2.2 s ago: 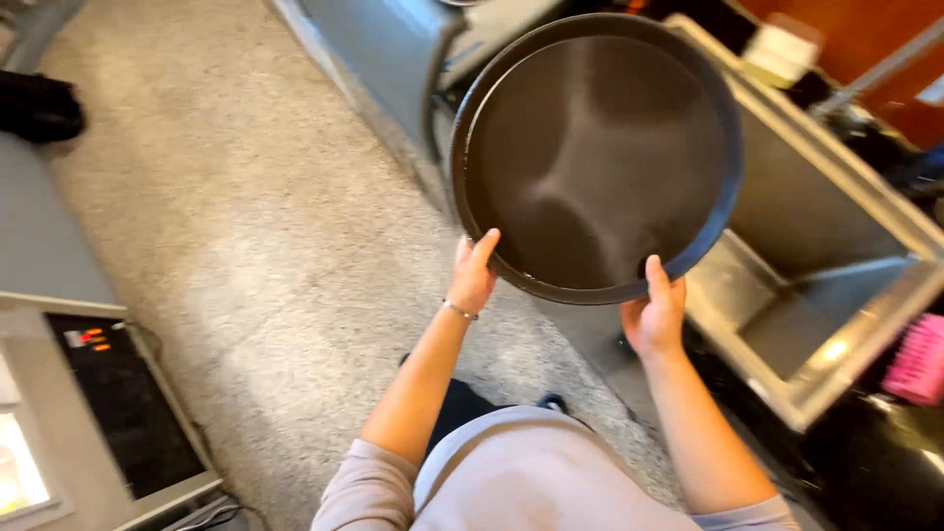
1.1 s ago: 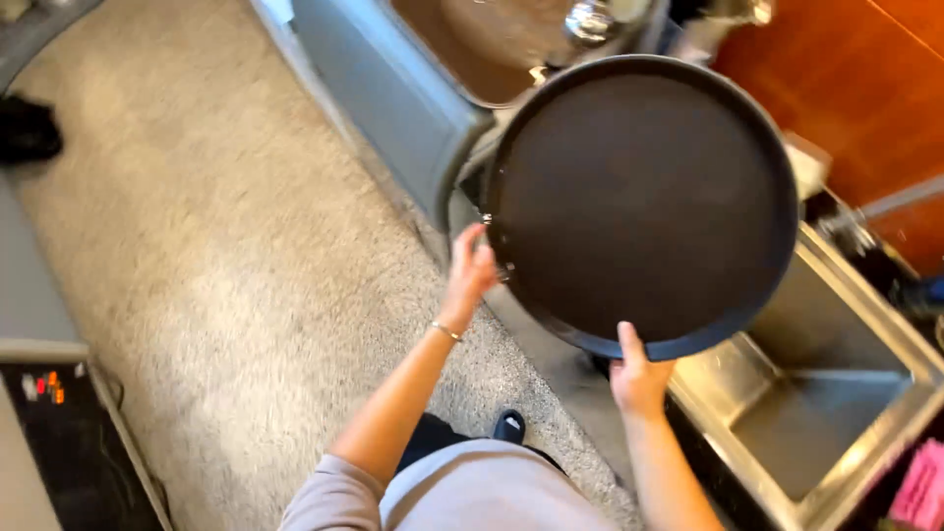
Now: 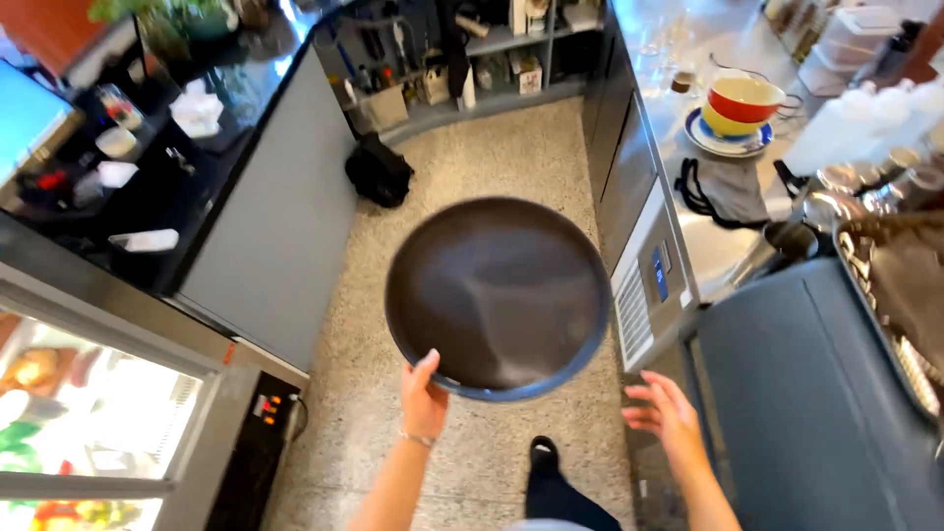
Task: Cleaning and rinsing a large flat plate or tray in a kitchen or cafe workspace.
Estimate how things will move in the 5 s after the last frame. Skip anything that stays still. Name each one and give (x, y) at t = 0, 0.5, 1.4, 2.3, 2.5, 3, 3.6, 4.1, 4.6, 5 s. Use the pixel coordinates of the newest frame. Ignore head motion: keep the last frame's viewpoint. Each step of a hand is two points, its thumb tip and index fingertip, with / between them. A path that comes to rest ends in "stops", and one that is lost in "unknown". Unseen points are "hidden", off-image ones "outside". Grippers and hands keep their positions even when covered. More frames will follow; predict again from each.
large round dark serving tray: (497, 298) (484, 236) (625, 63) outside outside outside (604, 6) outside hidden hidden
left hand: (430, 360)/(431, 342) (407, 247)/(416, 236) (457, 116)/(468, 111) outside outside (680, 42)/(697, 4) (586, 54)/(586, 41) (499, 119)/(505, 117) (530, 202)/(532, 208) (474, 267)/(469, 274)
right hand: (656, 386)/(640, 378) (588, 227)/(544, 239) (593, 134)/(618, 122) outside outside outside (618, 39)/(618, 19) (520, 179)/(522, 177) (514, 272)/(518, 274) (437, 277)/(435, 281)

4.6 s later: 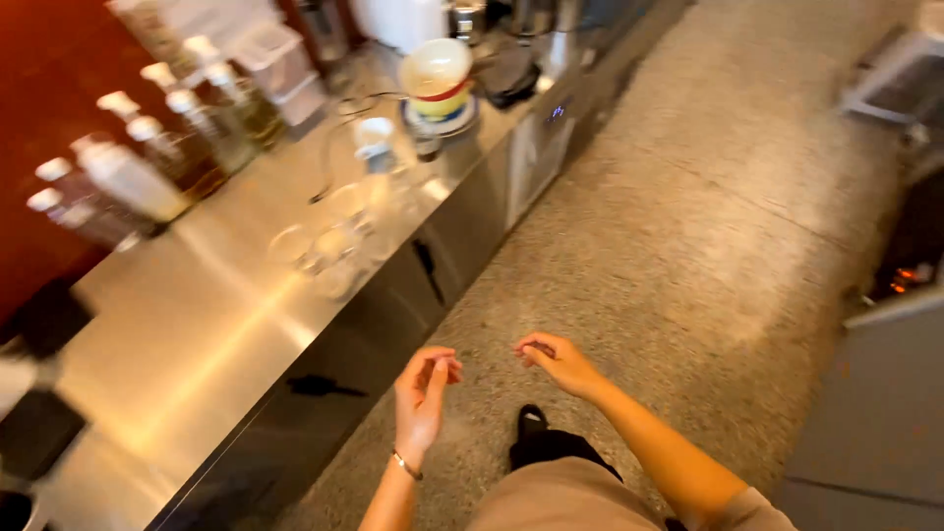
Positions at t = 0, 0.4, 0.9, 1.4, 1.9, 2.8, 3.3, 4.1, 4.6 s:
left hand: (444, 357)/(452, 351) (578, 387)/(589, 389) (767, 419)/(776, 430) (864, 331)/(871, 343) (862, 181)/(869, 187) (918, 25)/(922, 31) outside outside outside
right hand: (526, 350)/(518, 351) (630, 431)/(635, 432) outside (892, 436)/(879, 430) outside outside (916, 21)/(903, 26) outside outside

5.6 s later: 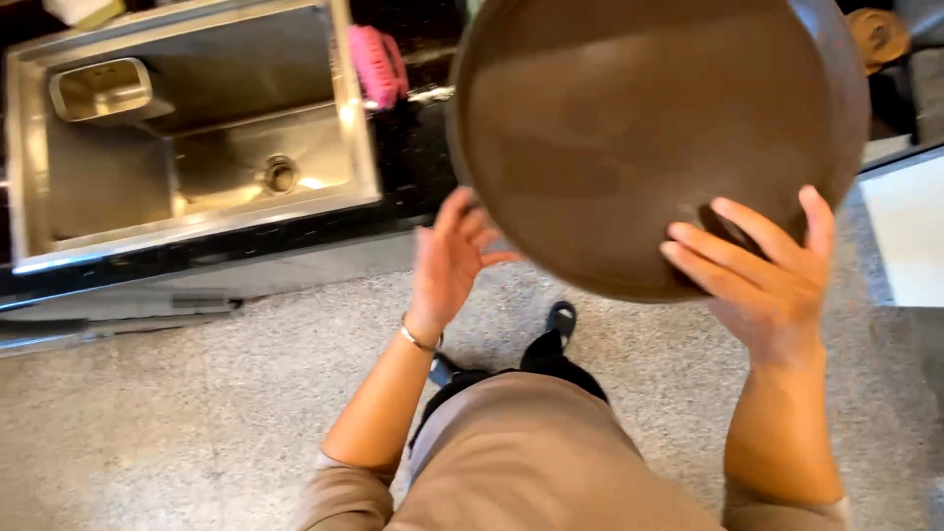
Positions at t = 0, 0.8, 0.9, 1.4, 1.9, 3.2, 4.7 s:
round brown tray with gray-green underside: (656, 125) (439, 160) (448, 149) (449, 115) (459, 110) stops
plastic bottle of yellow dish soap: outside outside outside outside (524, 18) (514, 35) (538, 60)
left hand: (421, 231)/(475, 186) (347, 180)/(330, 163) (364, 171)/(329, 157) (377, 126)/(351, 97) (398, 116)/(378, 78) (408, 155)/(383, 69) (405, 18)/outside
right hand: (706, 241)/(684, 239) (477, 244)/(450, 223) (477, 238)/(460, 209) outside outside (454, 79)/(470, 38) (511, 43)/(529, 18)

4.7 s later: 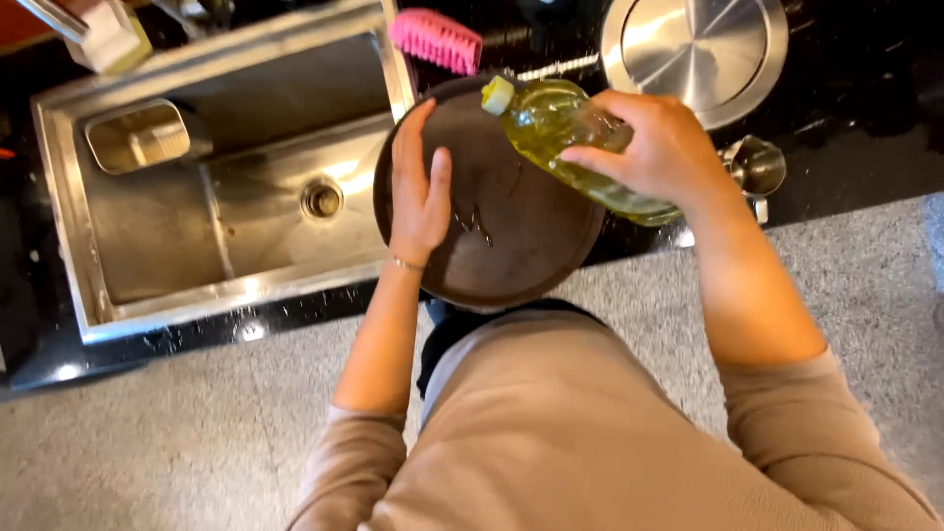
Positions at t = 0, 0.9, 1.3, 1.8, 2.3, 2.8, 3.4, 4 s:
round brown tray with gray-green underside: (491, 193) (491, 193) (491, 193) (491, 193) (491, 193) (491, 193) (512, 170) (544, 170)
plastic bottle of yellow dish soap: (586, 152) (587, 37) stops
small stainless steel pitcher: (754, 168) (754, 168) (754, 168) (752, 167) (553, 147) (510, 187) (591, 160) (728, 138)
left hand: (443, 148)/(428, 104) (507, 175)/(496, 152) (517, 174)/(512, 151) (555, 183)/(554, 163) (440, 179)/(432, 163) (374, 180)/(361, 160) (420, 184)/(404, 174) (477, 178)/(433, 137)
right hand: (565, 161)/(580, 122) (593, 13)/outside (677, 110)/(740, 71) (714, 182)/(784, 154) (544, 181)/(567, 119) (510, 223)/(503, 162) (578, 194)/(599, 133) (702, 156)/(764, 128)

